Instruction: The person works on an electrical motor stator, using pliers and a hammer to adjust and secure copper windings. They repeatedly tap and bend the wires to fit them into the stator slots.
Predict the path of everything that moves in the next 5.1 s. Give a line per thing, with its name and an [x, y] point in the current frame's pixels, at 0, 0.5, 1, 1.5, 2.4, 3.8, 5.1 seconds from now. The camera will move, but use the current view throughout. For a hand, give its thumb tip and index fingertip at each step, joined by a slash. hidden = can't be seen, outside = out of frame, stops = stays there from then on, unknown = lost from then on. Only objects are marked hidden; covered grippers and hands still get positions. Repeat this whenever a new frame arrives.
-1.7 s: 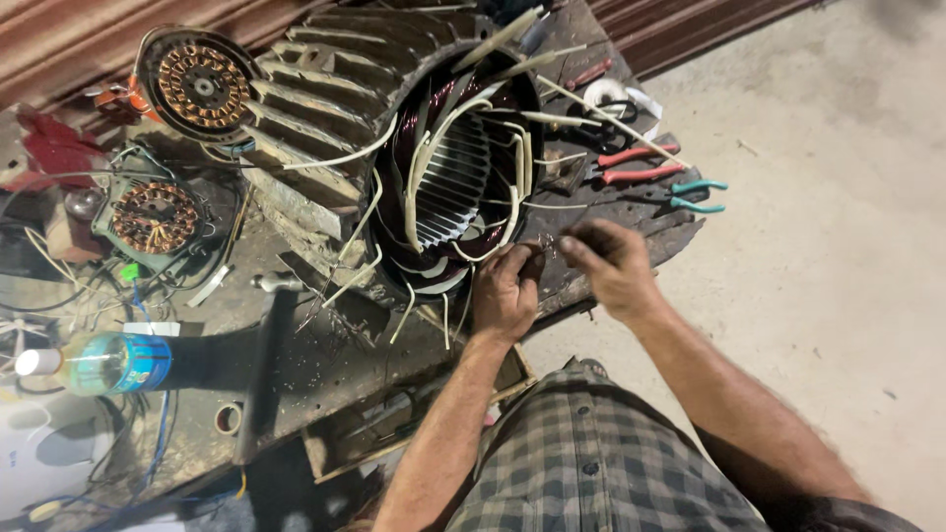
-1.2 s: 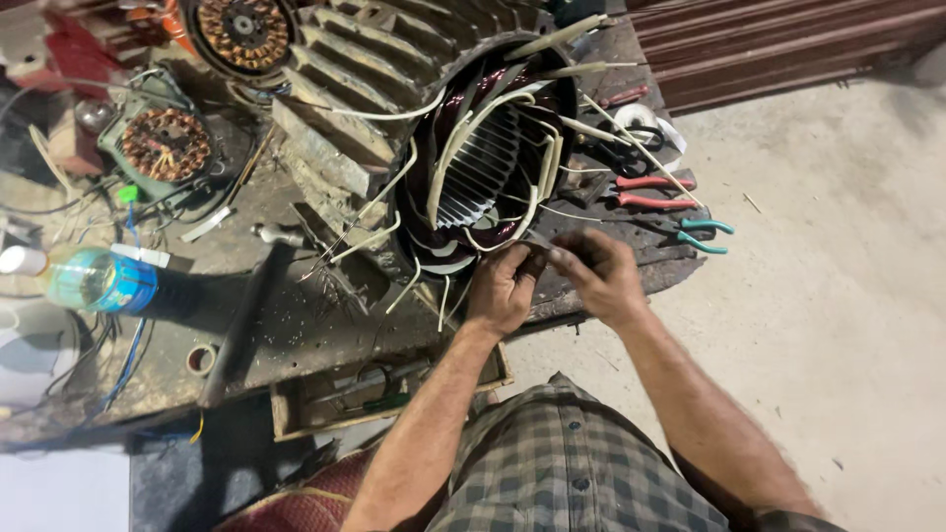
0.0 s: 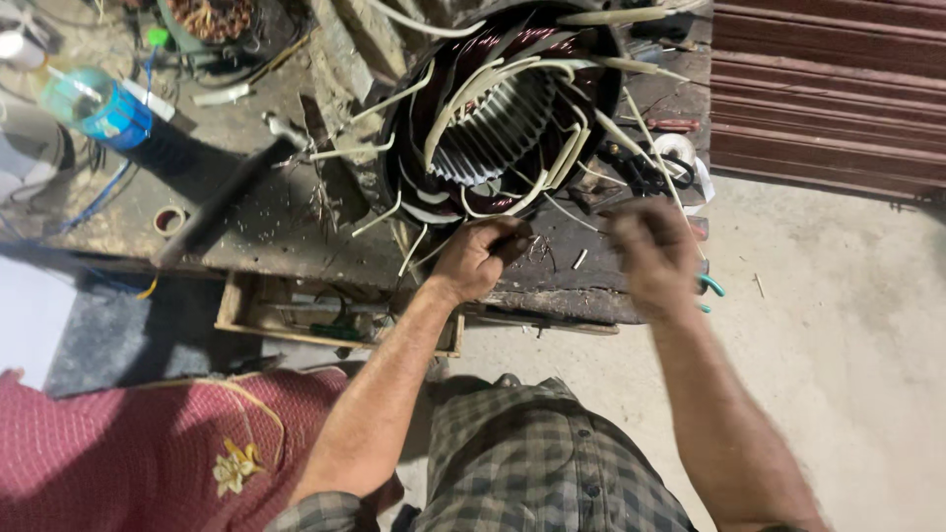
dark-handled scraping knife: [628, 225] [583, 267] [609, 286] [581, 278] [613, 237] [586, 268] [613, 341]
left hand: [517, 245]/[530, 238] [531, 250]/[543, 243] [518, 255]/[546, 246] [514, 251]/[546, 240] [519, 261]/[538, 250] [528, 251]/[549, 241] [531, 253]/[550, 242]
right hand: [619, 220]/[618, 213] [576, 259]/[575, 236] [596, 284]/[595, 248] [570, 297]/[566, 272] [586, 257]/[605, 236] [567, 266]/[578, 283] [631, 287]/[623, 294]

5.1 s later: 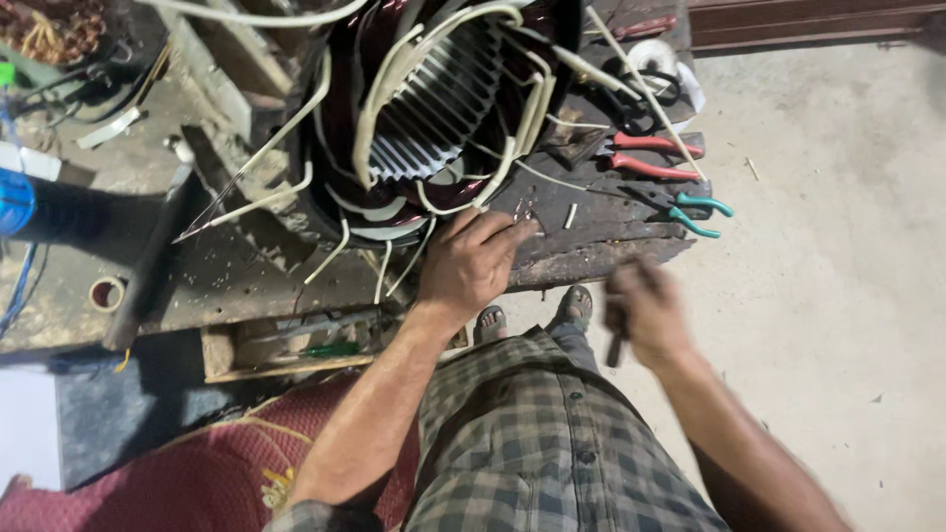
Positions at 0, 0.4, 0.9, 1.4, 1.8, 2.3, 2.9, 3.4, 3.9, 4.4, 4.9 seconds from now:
dark-handled scraping knife: [618, 322] [607, 314] [594, 283] [625, 203] [639, 281] [567, 238] [657, 232] [647, 220] [593, 242] [538, 216] [541, 216]
sleeved copper lead wire: hidden hidden hidden hidden hidden [511, 230] hidden hidden [486, 226] [494, 218] [495, 212]
left hand: [508, 246]/[528, 230] [507, 251]/[524, 242] [520, 253]/[522, 244] [501, 249]/[524, 233] [513, 234]/[511, 224] [523, 238]/[527, 225] [526, 237]/[525, 230] [525, 232]/[528, 224] [508, 229]/[516, 226] stops
right hand: [628, 258]/[621, 267] [615, 271]/[606, 299] [577, 288]/[592, 274] [560, 262]/[589, 243] [628, 254]/[619, 246] [550, 238]/[548, 224] [647, 211]/[640, 191] [643, 207]/[639, 185] [572, 252]/[578, 201] [542, 223]/[544, 216] [533, 235]/[529, 215]

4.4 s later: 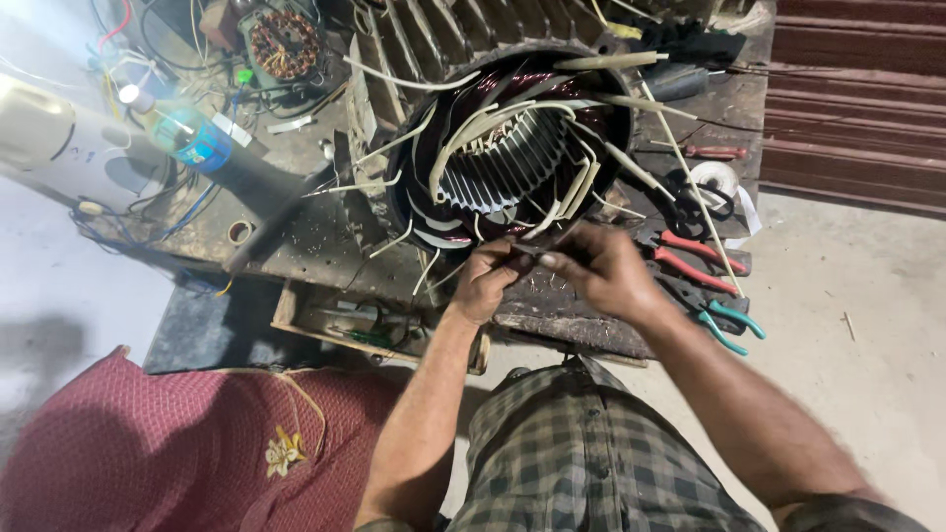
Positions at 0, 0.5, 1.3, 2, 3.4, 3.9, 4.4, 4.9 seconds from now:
dark-handled scraping knife: [550, 257] [548, 256] [555, 305] [533, 305] [510, 253] [565, 189] [528, 257] [559, 293]
sleeved copper lead wire: [517, 251] [519, 247] hidden hidden [489, 240] [495, 263] [494, 260] [483, 271]
left hand: [527, 261]/[528, 269] [528, 266]/[536, 266] [520, 286]/[535, 277] [512, 285]/[528, 278] [501, 262]/[503, 243] [514, 268]/[520, 262] [509, 270]/[514, 263] [506, 273]/[512, 265]
right hand: [550, 263]/[556, 259] [536, 268]/[540, 253] [534, 296]/[563, 260] [524, 308]/[523, 282] [507, 268]/[495, 232] [535, 199]/[535, 185] [512, 267]/[519, 233] [597, 218]/[585, 213]

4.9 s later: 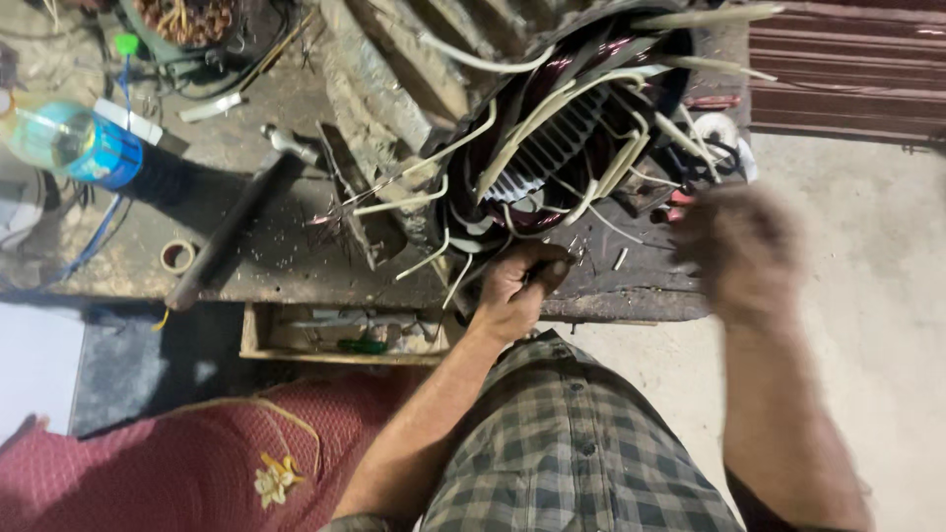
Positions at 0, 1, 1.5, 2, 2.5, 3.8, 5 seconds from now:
dark-handled scraping knife: [645, 287] [715, 354] [612, 297] [715, 293] [616, 302] [635, 324] [601, 319]
sleeved copper lead wire: [535, 269] [557, 249] [576, 283] [578, 284] [583, 273] hidden hidden
left hand: [563, 268]/[570, 259] [576, 282]/[604, 277] [566, 286]/[585, 278] [575, 282]/[576, 281] [594, 274]/[584, 271] [581, 268]/[579, 265] [571, 273]/[564, 273]
right hand: [725, 211]/[706, 206] [673, 342]/[692, 343] [606, 284]/[632, 283] [702, 300]/[705, 291] [617, 308]/[605, 294] [660, 281]/[641, 275] [621, 280]/[606, 281]

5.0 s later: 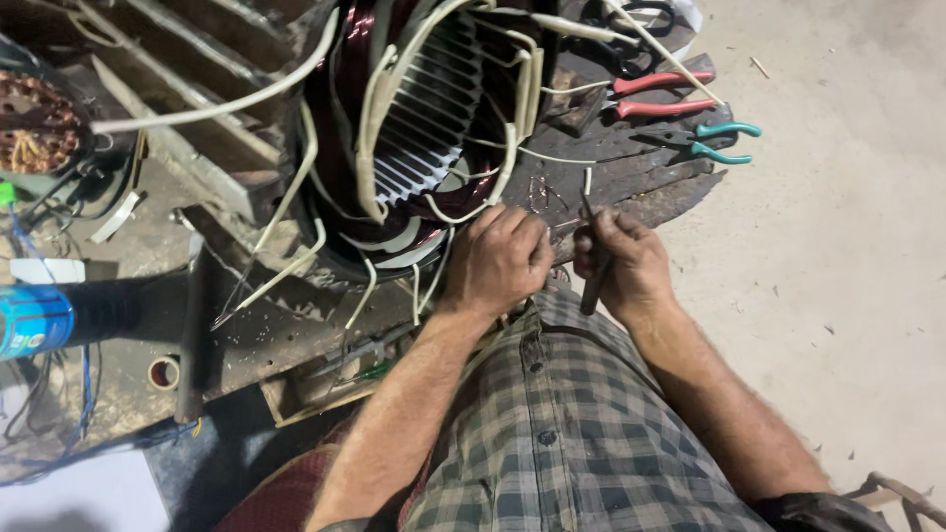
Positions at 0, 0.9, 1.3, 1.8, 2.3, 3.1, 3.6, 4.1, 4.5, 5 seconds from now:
dark-handled scraping knife: [597, 266] [743, 219] [659, 266] [722, 152] [714, 120] [673, 136] [680, 146] [670, 143] [666, 143] [653, 134]
sleeved copper lead wire: hidden hidden [539, 235] [499, 216] [484, 214] [505, 207] [497, 221] stops
left hand: [542, 234]/[536, 237] [545, 237]/[536, 240] [564, 234]/[556, 221] [499, 225]/[491, 226] [454, 243]/[452, 238] [512, 260]/[501, 253] [549, 294]/[532, 289] [598, 164]/[593, 155] [631, 188]/[621, 170] [573, 181]/[559, 151]
right hand: [604, 217]/[590, 222] [782, 169]/[758, 174] [660, 221]/[646, 226] [730, 150]/[722, 156] [723, 127]/[717, 135] [680, 150]/[675, 141] [681, 150]/[675, 142] [668, 127]/[663, 142] [676, 122]/[676, 142] [670, 130]/[657, 131]

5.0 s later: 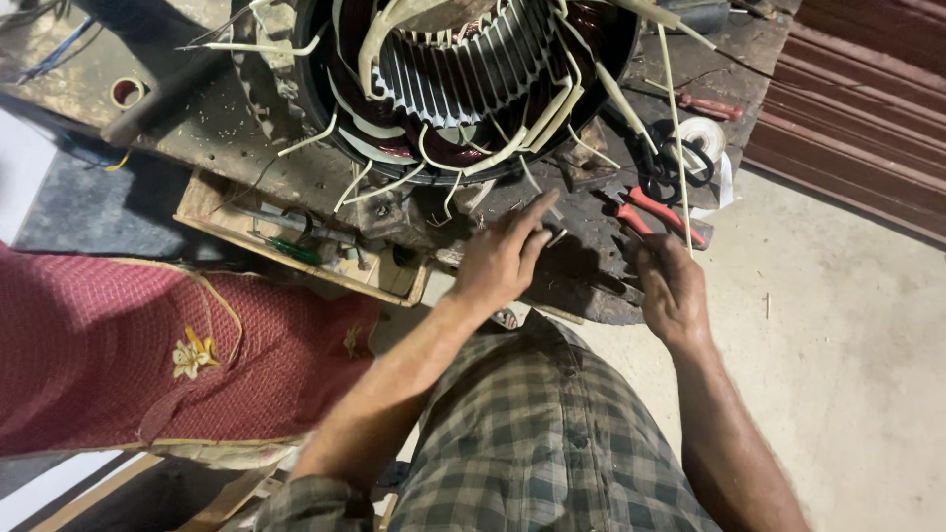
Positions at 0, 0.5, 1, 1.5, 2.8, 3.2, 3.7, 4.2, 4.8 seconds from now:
dark-handled scraping knife: [633, 248] [567, 227] [637, 278] [644, 275] [683, 284] [639, 184] [715, 223] [630, 223] [630, 233]
sleeved copper lead wire: [532, 180] [519, 183] [502, 176] [506, 180] [509, 177] [534, 175] [517, 173] [547, 163] [523, 151]
left hand: [545, 232]/[553, 201] [523, 222]/[549, 207] [518, 219]/[541, 214] [526, 222]/[546, 220] [551, 227]/[559, 221] [531, 229]/[540, 217] [543, 212]/[558, 196] [570, 185]/[569, 177] [558, 203]/[558, 192]
right hand: [646, 255]/[638, 249] [547, 235]/[569, 217] [594, 279]/[646, 254] [566, 282]/[597, 279] [666, 277]/[664, 290] [578, 212]/[593, 207] [630, 274]/[651, 252] [627, 234]/[612, 233] [647, 228]/[650, 216]

